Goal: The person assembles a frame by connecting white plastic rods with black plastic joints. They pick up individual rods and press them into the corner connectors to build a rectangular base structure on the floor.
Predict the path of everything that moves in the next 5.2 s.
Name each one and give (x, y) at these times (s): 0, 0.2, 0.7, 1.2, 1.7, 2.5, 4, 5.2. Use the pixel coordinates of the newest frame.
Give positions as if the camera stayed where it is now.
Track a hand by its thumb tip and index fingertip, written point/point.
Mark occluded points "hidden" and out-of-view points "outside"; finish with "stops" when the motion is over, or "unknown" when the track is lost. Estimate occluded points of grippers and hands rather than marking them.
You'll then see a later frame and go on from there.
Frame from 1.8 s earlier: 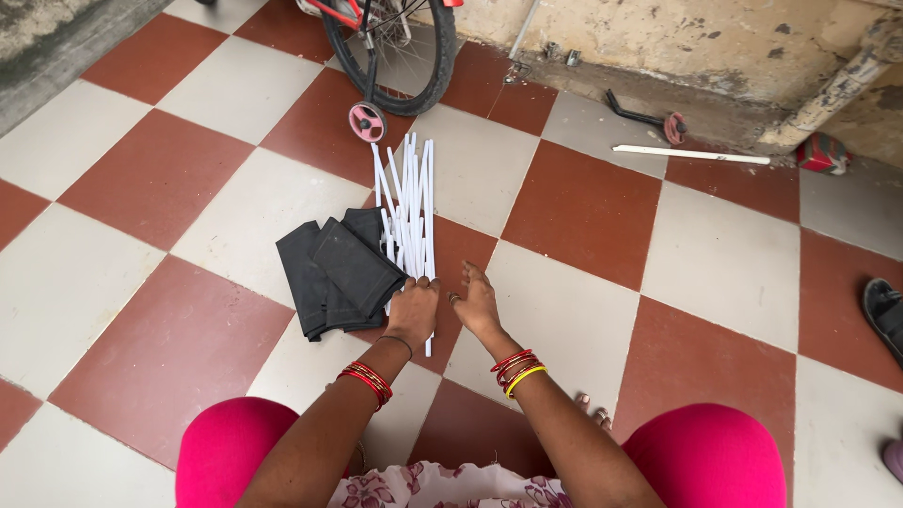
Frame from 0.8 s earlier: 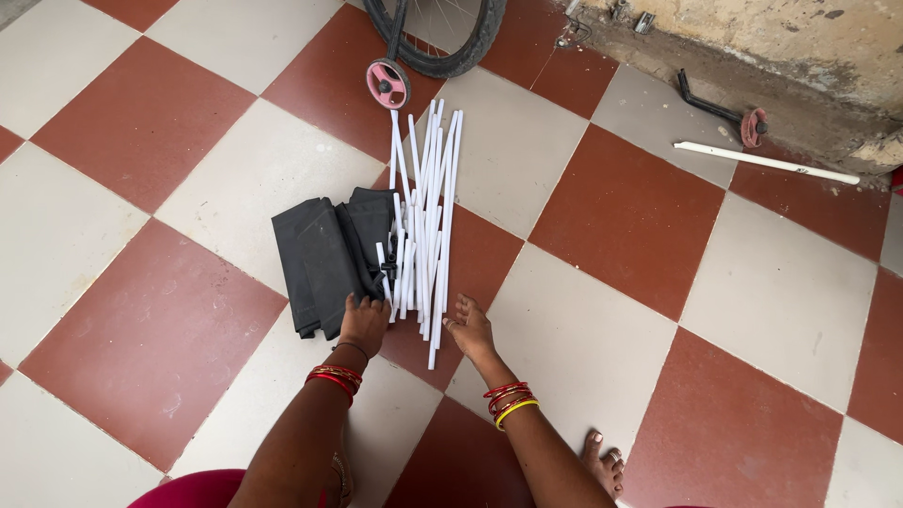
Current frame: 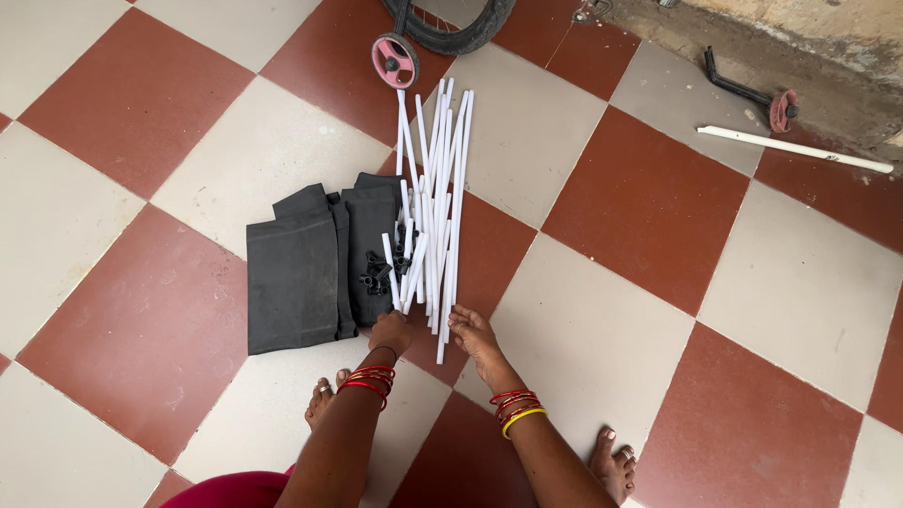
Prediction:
short white plastic rod: (391, 271) (391, 269) (391, 267) (409, 262) (466, 285) (478, 299) (472, 289) (472, 289)
left hand: (404, 328)/(401, 317) (405, 329)/(401, 316) (416, 316)/(406, 306) (414, 308)/(403, 303) (449, 330)/(439, 321) (433, 331)/(435, 329) (450, 344)/(437, 319) (436, 343)/(440, 328)
right hand: (453, 322)/(455, 308) (452, 322)/(454, 309) (452, 325)/(451, 314) (443, 323)/(443, 315) (461, 325)/(452, 318) (473, 327)/(481, 325) (459, 343)/(462, 327) (475, 333)/(473, 329)

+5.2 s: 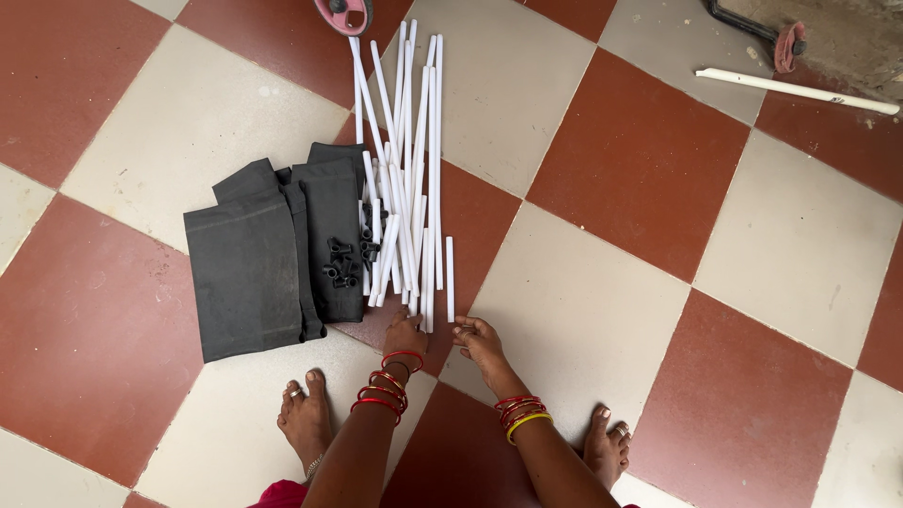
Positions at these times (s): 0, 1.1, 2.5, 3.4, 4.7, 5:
long white plastic rod: hidden hidden (453, 254) (467, 268) (481, 280) (484, 290)
left hand: (416, 336)/(419, 318) (431, 317)/(417, 323) (381, 312)/(386, 307) (366, 280)/(365, 276) (488, 289)/(486, 294) (497, 293)/(493, 296)
right hand: (458, 329)/(456, 322) (456, 333)/(452, 324) (449, 306)/(448, 296) (462, 316)/(459, 310) (501, 346)/(499, 329) (537, 308)/(524, 285)

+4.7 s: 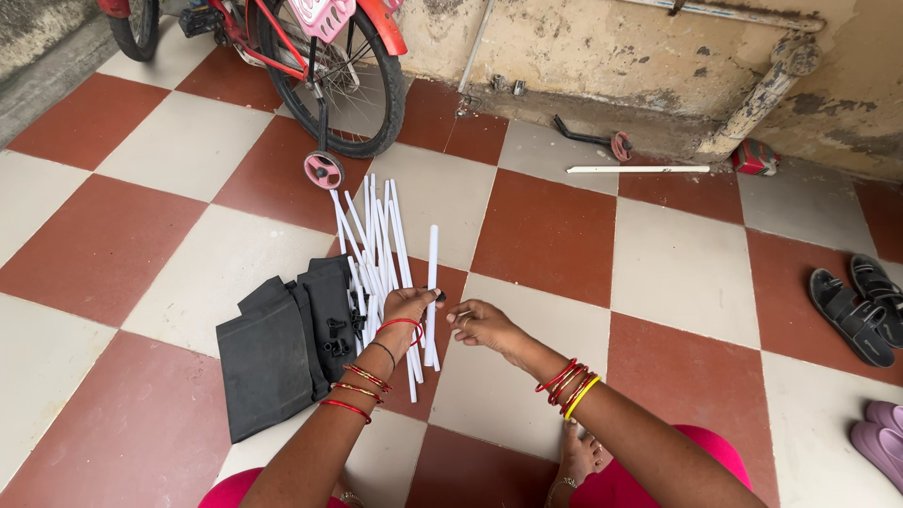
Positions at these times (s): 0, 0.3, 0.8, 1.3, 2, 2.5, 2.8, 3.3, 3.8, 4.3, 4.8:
long white plastic rod: (432, 286) (434, 291) (431, 290) (441, 288) (454, 288) (453, 293) (452, 295) (448, 295) (418, 277) (416, 272) (396, 302)
black plastic corner connector: (439, 296) (445, 296) (446, 295) (484, 258) (508, 245) (505, 238) (505, 241) (497, 241) (419, 202) (381, 209) (338, 266)
left hand: (437, 291)/(438, 297) (443, 289)/(442, 296) (436, 288)/(440, 293) (444, 291)/(445, 296) (449, 297)/(454, 300) (452, 299)/(456, 302) (450, 302)/(453, 305) (447, 304)/(449, 305) (419, 277)/(425, 274) (391, 255)/(381, 266) (321, 248)/(337, 255)
right hand: (450, 319)/(451, 317) (469, 290)/(462, 285) (451, 284)/(443, 290) (490, 260)/(494, 253) (505, 245)/(510, 246) (504, 238)/(507, 236) (503, 241)/(503, 232) (490, 247)/(489, 235) (432, 296)/(436, 289) (431, 315)/(424, 313) (432, 329)/(434, 324)

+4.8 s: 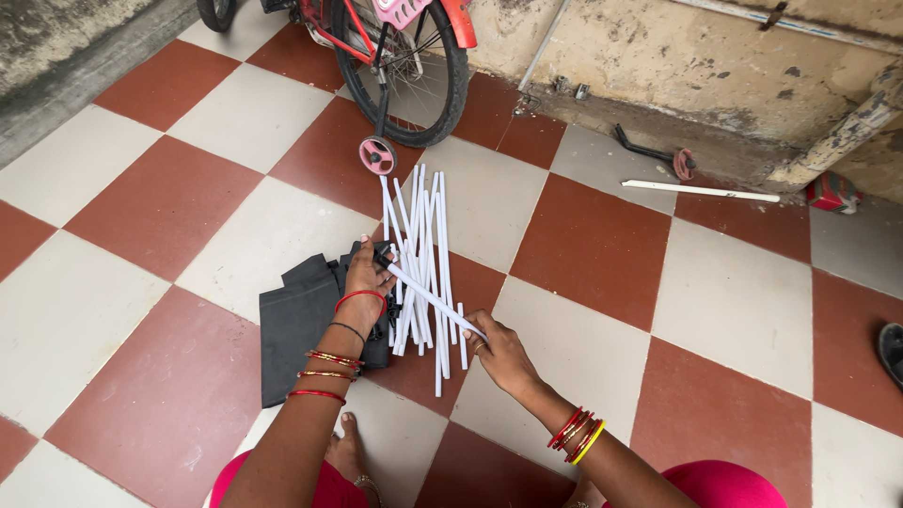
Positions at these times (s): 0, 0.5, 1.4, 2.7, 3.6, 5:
long white plastic rod: (433, 301) (431, 291) (429, 284) (433, 291) (441, 304) (355, 315)
black plastic corner connector: (381, 257) (385, 252) (379, 244) (385, 257) (404, 251) (261, 332)
left hand: (365, 236)/(379, 245) (376, 233)/(387, 249) (365, 233)/(382, 232) (372, 234)/(388, 250) (428, 317)/(430, 310) (328, 313)/(328, 318)
right hand: (467, 333)/(469, 328) (475, 328)/(463, 309) (473, 321)/(468, 304) (473, 321)/(474, 310) (472, 340)/(461, 340) (434, 324)/(426, 322)

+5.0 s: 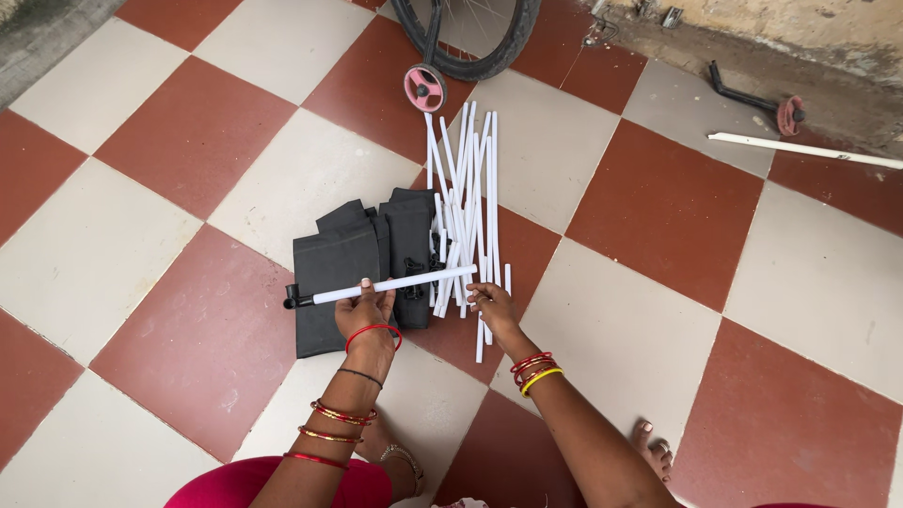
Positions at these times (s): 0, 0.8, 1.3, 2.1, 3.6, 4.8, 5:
long white plastic rod: (395, 284) (403, 262) (412, 263) (443, 271) (498, 275) stops
black plastic corner connector: (296, 298) (303, 273) (314, 269) (351, 260) (405, 257) (410, 252) (413, 239)
black plastic corner connector: hidden (435, 254) (458, 258) (555, 276) (615, 296) (608, 300) (604, 302)
left hand: (367, 280)/(366, 285) (376, 256)/(378, 263) (387, 256)/(386, 260) (417, 261)/(414, 262) (470, 262)/(463, 266) (475, 262)/(465, 267) (490, 262)/(488, 261)
right hand: (477, 293)/(468, 290) (432, 286)/(429, 262) (467, 268)/(463, 256) (557, 277)/(570, 268) (612, 303)/(616, 284) (603, 309)/(608, 288) (600, 314)/(605, 291)

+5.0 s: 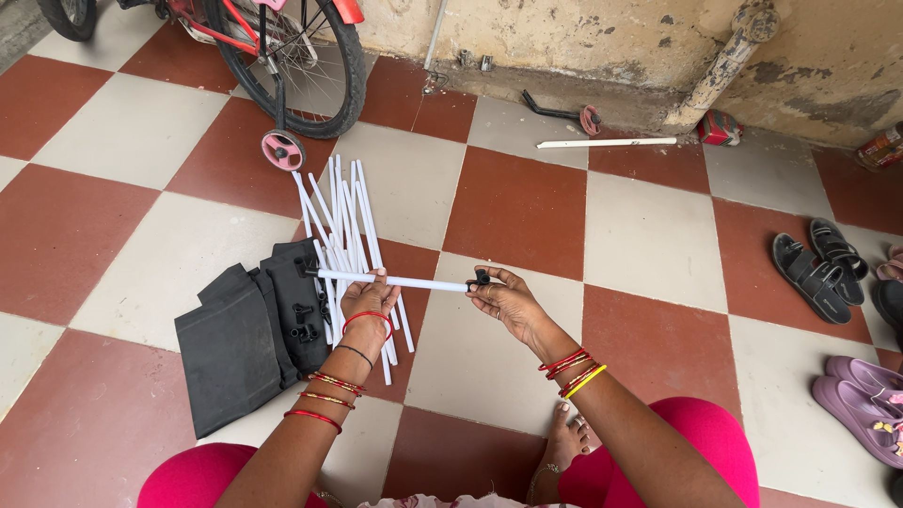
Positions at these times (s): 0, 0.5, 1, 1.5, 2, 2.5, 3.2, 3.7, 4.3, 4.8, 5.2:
long white plastic rod: (392, 281) (386, 278) (384, 280) (369, 277) (372, 278) (374, 284) (374, 276) (376, 272) (399, 282) (442, 290) (451, 307)
black plastic corner connector: (306, 268) (303, 258) (296, 268) (283, 254) (291, 242) (328, 217) (334, 207) (340, 211) (368, 234) (431, 250) (446, 267)
black plastic corner connector: (478, 279) (470, 286) (470, 284) (453, 293) (448, 306) (425, 340) (417, 336) (418, 324) (436, 321) (460, 325) (463, 344)
left hand: (381, 273)/(380, 273) (392, 274)/(384, 276) (390, 274)/(383, 275) (377, 273)/(368, 273) (381, 274)/(375, 276) (371, 270)/(382, 274) (376, 268)/(384, 278) (376, 269)/(383, 276) (389, 286)/(404, 291) (434, 345)/(439, 342) (438, 362)/(443, 360)
right hand: (476, 288)/(478, 272) (468, 294)/(469, 280) (464, 298)/(471, 274) (450, 310)/(451, 275) (446, 320)/(444, 299) (417, 361)/(418, 329) (413, 348)/(413, 334) (415, 335)/(412, 326) (426, 328)/(432, 317) (450, 334)/(458, 326) (455, 351)/(461, 346)

